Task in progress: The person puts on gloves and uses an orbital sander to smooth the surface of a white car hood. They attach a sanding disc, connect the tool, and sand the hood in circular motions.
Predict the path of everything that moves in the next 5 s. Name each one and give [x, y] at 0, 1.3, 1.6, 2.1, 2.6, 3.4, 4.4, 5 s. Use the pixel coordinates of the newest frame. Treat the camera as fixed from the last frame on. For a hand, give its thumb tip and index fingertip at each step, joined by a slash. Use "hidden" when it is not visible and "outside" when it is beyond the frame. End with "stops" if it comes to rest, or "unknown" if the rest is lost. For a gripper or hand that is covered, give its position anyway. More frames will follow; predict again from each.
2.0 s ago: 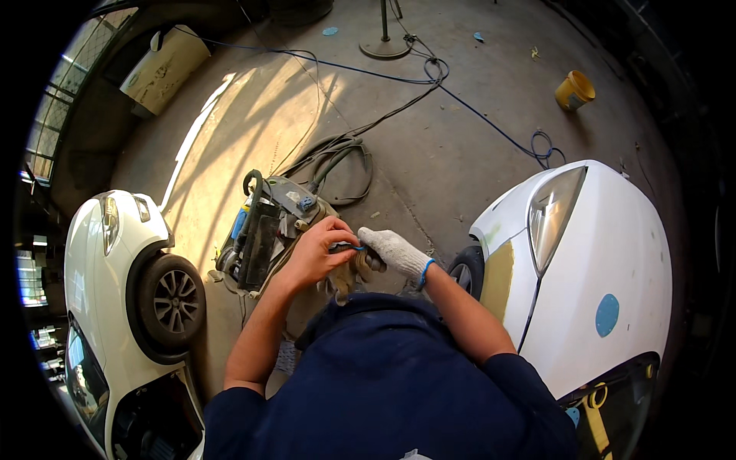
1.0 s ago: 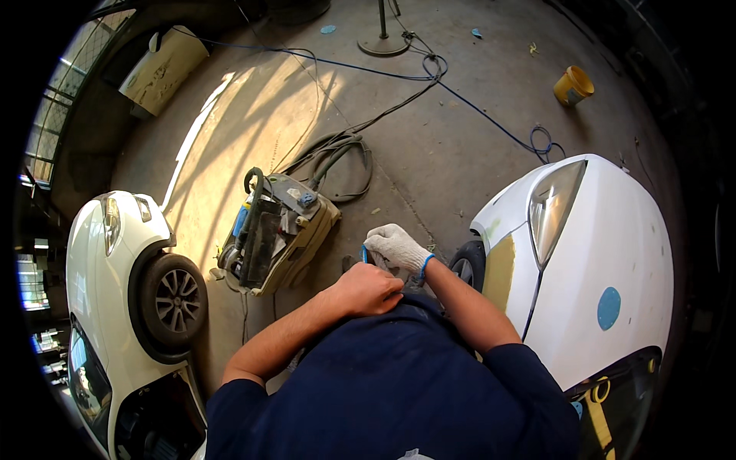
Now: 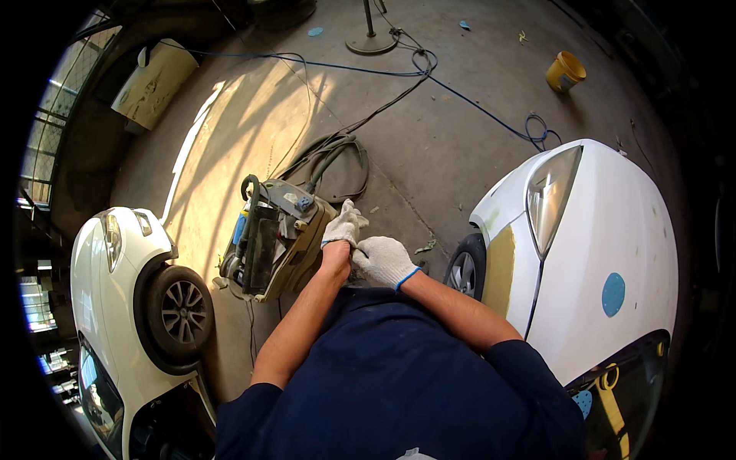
left hand: [354, 211]/[361, 205] [329, 203]/[361, 193] [349, 216]/[374, 211] [353, 199]/[386, 201] [353, 197]/[361, 185] [324, 184]/[339, 151] outside/[538, 359] outside/[551, 368]
right hand: [359, 253]/[366, 255] [353, 231]/[364, 228] [382, 211]/[380, 209] [340, 262]/[350, 256] [333, 285]/[331, 279] [375, 270]/[374, 269] [391, 282]/[391, 278] [389, 280]/[394, 278]

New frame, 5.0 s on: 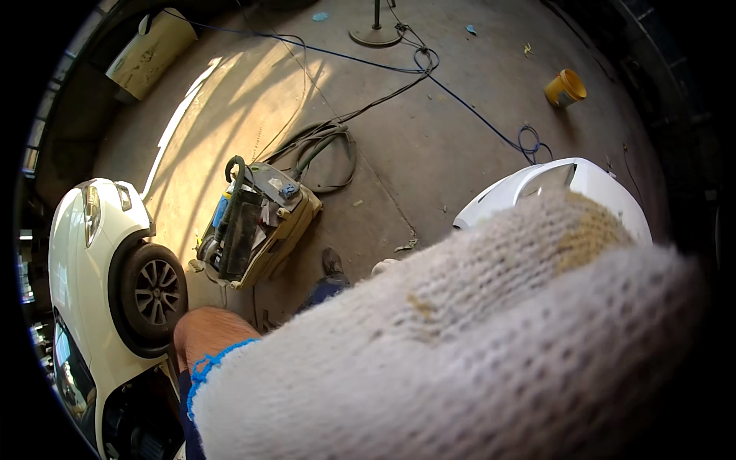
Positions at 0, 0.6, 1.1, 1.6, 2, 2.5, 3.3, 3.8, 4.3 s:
left hand: outside/[578, 402] outside/[589, 408] outside/[619, 410] outside/[612, 428] outside/[590, 392] [400, 265]/[399, 247] [432, 237]/[442, 229] [434, 267]/[444, 245] [427, 255]/[431, 235]
right hand: [373, 280]/[377, 279] [378, 278]/[375, 275] [383, 278]/[377, 276] [384, 280]/[377, 277] [389, 280]/[384, 277] [373, 278]/[366, 268] [449, 273]/[423, 244] [403, 290]/[377, 273] [410, 285]/[391, 265]

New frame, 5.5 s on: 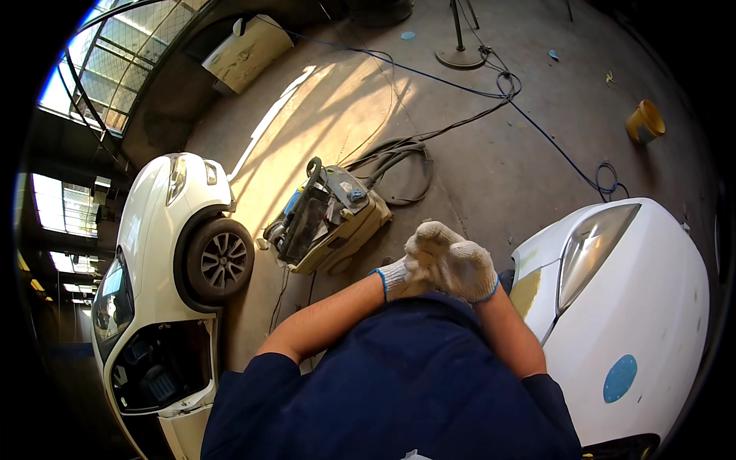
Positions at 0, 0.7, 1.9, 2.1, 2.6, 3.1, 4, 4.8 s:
orbital sander: [276, 232] [276, 232] [276, 232] [276, 232] [276, 232] [283, 229] [257, 207] [296, 205]
grey ribbed vacuum hose: [315, 168] [315, 168] [315, 168] [315, 168] [315, 168] [315, 168] [245, 153] [276, 157]
left hand: [450, 268]/[460, 258] [450, 280]/[458, 273] [292, 258]/[292, 261] [290, 237]/[291, 240] [286, 225]/[282, 220] [289, 221]/[289, 220] [248, 197]/[246, 196] [288, 190]/[288, 187]
right hand: [457, 249]/[419, 233] [412, 286]/[366, 278] [351, 187]/[349, 203] [365, 215]/[365, 232] [427, 298]/[423, 307] [394, 252]/[393, 260] [380, 245]/[380, 250] [300, 198]/[306, 193]

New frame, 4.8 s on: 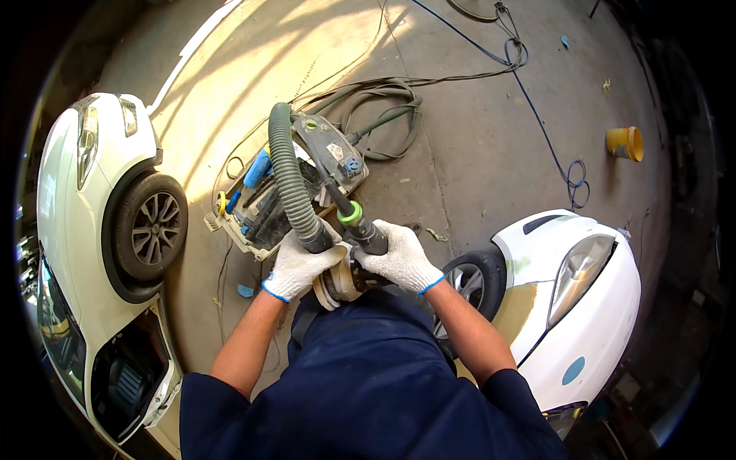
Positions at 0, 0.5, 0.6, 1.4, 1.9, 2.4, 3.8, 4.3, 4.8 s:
orbital sander: [348, 262] [442, 289] [457, 296] [502, 304] [509, 322] [514, 327] [536, 240] [546, 217] [561, 207]
grey ribbed vacuum hose: [283, 149] [316, 153] [320, 149] [541, 89] [515, 131] [531, 116] [525, 121] [518, 142] [523, 141]
left hand: [345, 249]/[334, 233] [293, 112]/[319, 112] [316, 100]/[328, 106] [643, 207]/[622, 186] [612, 206]/[591, 196] [620, 218]/[603, 197] [464, 115]/[459, 114] [533, 201]/[515, 195] [532, 194]/[524, 184]
right hand: [361, 256]/[363, 239] [444, 308]/[447, 293] [455, 316]/[459, 301] [490, 322]/[498, 313] [497, 335]/[501, 328] [497, 336]/[505, 328] [523, 248]/[525, 246] [529, 214]/[529, 210] [540, 204]/[547, 195]

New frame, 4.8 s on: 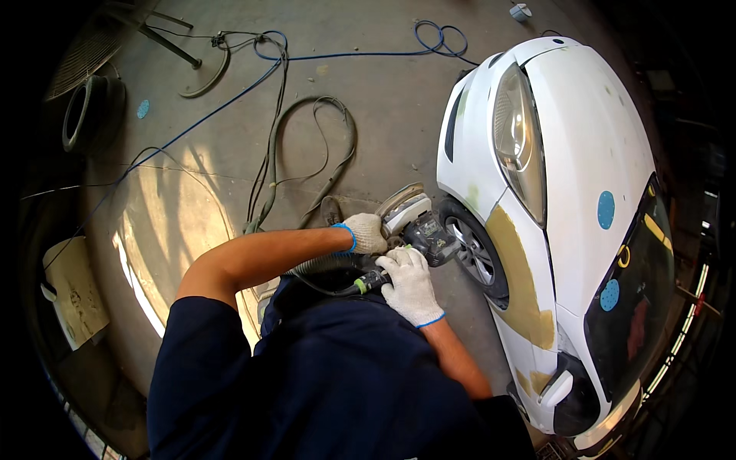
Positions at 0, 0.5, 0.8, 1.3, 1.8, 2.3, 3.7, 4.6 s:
orbital sander: [414, 228] [419, 225] [393, 242] [371, 256] [366, 254] [368, 251] [372, 241] [371, 232]
grey ribbed vacuum hose: [322, 264] [278, 233] [268, 245] [262, 241] [257, 243] stops
blue perforated sanding disc: [399, 198] [432, 216] [403, 237] [381, 252] [378, 253] [381, 250] [385, 261] [366, 242]
left hand: [385, 245]/[375, 234] [373, 237]/[383, 215] [362, 267]/[367, 246] [360, 285]/[369, 265] [357, 284]/[363, 259] [357, 281]/[362, 258] [364, 278]/[360, 256] [363, 268]/[356, 255]
right hand: [389, 276]/[385, 263] [472, 211]/[451, 206] [427, 224]/[421, 213] [389, 242]/[397, 216] [390, 236]/[392, 216] [398, 238]/[409, 229] [406, 254]/[414, 245] [382, 250]/[394, 246]

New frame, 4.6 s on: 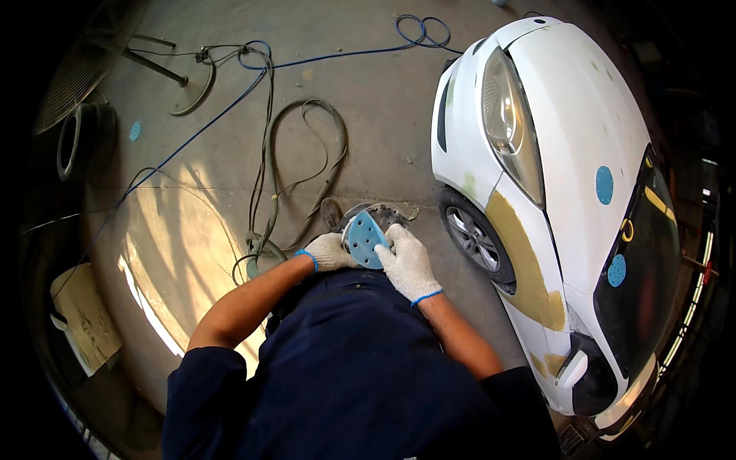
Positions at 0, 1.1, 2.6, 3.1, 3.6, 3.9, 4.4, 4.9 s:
orbital sander: [370, 230] [333, 221] [388, 190] [415, 167] [435, 154] [449, 156] [573, 173] [568, 196]
grey ribbed vacuum hose: [258, 247] [270, 242] [371, 158] [407, 132] [418, 117] [428, 128] [553, 164] [535, 138]
blue perforated sanding disc: [367, 240] [447, 249] [491, 321] [657, 263] stops
blue perforated sanding disc: [604, 185] [604, 185] [604, 185] [604, 185] [604, 185] [609, 176] [631, 198] [591, 207]
left hand: [366, 266]/[358, 254] [332, 248]/[326, 250] [381, 225]/[376, 221] [419, 204]/[410, 205] [435, 177]/[424, 181] [451, 181]/[440, 183] [573, 221]/[548, 200] [573, 240]/[555, 216]
right hand: [382, 246]/[394, 241] [458, 248]/[461, 241] [549, 368]/[556, 366] [614, 266]/[612, 258] [624, 207]/[629, 220] [620, 202]/[623, 201] [644, 242]/[646, 232] [621, 232]/[621, 231]

